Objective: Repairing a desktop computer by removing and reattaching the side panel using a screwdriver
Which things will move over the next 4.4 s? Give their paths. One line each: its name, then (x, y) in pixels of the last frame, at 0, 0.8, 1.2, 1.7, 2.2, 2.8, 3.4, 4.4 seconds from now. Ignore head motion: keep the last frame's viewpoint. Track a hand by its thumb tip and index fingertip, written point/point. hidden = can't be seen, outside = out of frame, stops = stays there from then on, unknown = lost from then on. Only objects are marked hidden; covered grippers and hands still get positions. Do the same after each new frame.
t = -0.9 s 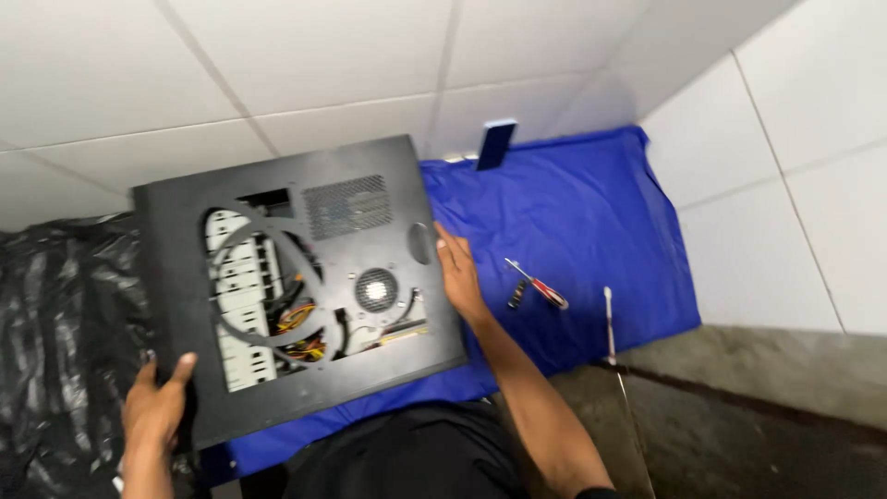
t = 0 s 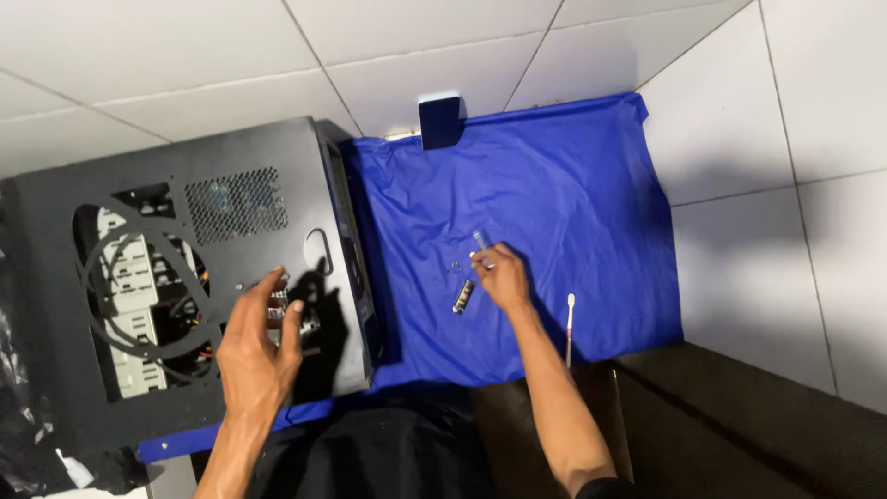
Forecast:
red-and-white handled screwdriver: (488, 256) (415, 282) (399, 347) (414, 280) (424, 272) (417, 222) (403, 135) (393, 116)
small metal screw: hidden (386, 283) (342, 261) (369, 259) (376, 259) (361, 213) (341, 143) (335, 143)
left hand: (292, 305)/(279, 272) (382, 285)/(388, 278) (337, 265)/(340, 258) (366, 258)/(373, 255) (371, 260)/(376, 257) (368, 227)/(367, 182) (335, 177)/(315, 110) (336, 181)/(314, 119)
right hand: (475, 264)/(472, 257) (387, 285)/(385, 276) (375, 374)/(390, 317) (429, 297)/(409, 277) (443, 296)/(418, 272) (422, 245)/(406, 222) (410, 164)/(388, 148) (394, 143)/(384, 131)

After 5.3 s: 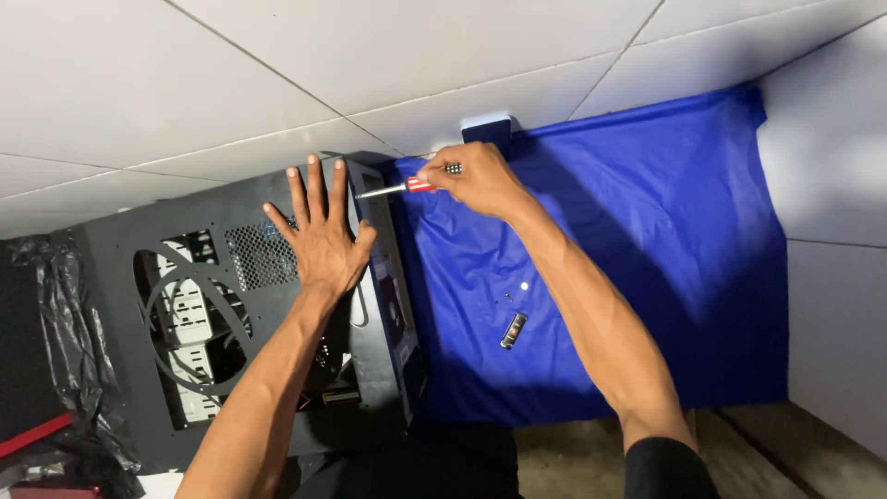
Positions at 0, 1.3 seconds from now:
right hand: (425, 176)/(422, 181) (430, 198)/(430, 170)

